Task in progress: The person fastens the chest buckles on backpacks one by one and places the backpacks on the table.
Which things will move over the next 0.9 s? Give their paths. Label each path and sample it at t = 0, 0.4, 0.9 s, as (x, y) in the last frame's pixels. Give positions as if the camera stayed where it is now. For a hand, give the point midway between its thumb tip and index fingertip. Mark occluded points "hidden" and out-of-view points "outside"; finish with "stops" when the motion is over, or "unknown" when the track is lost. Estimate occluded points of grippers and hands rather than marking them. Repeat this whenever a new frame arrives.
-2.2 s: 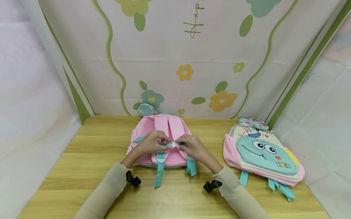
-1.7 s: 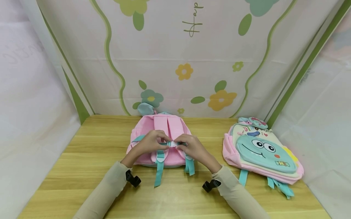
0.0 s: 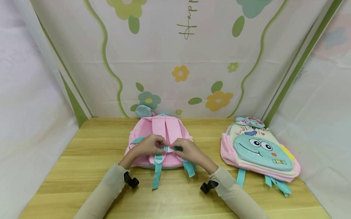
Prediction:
left hand: (166, 152) (167, 147) (164, 139)

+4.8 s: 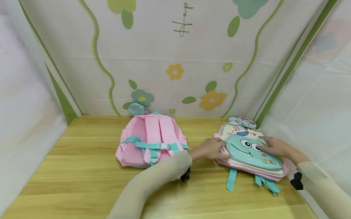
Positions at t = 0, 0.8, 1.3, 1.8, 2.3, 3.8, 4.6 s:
pink and cream backpack with cartoon face: (250, 150) (247, 149) (236, 147) (224, 145) (221, 144) stops
left hand: (230, 151) (225, 156) (215, 154) (203, 153) (200, 153) (208, 154) (208, 155)
right hand: (260, 142) (257, 146) (247, 143) (234, 141) (230, 139) (248, 147) (249, 152)

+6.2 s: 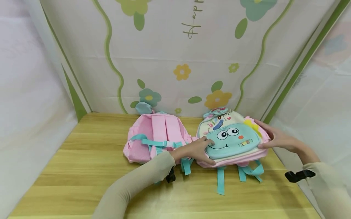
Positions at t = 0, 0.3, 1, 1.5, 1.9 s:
pink and cream backpack with cartoon face: (230, 139) (233, 138) (237, 135) (235, 131) (232, 130)
left hand: (216, 155) (218, 155) (225, 155) (226, 153) (224, 153)
right hand: (259, 132) (258, 126) (255, 116) (247, 112) (240, 111)

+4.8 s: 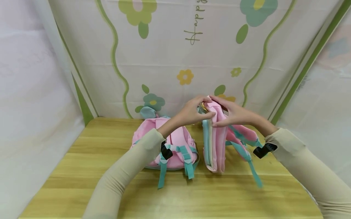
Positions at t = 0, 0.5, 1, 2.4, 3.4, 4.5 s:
pink and cream backpack with cartoon face: (215, 134) (211, 134) (208, 134) (200, 135) (200, 137) (207, 142)
left hand: (214, 109) (208, 109) (205, 109) (190, 109) (185, 113) (189, 125)
right hand: (212, 110) (213, 116) (219, 126) (222, 152) (219, 155) (232, 158)

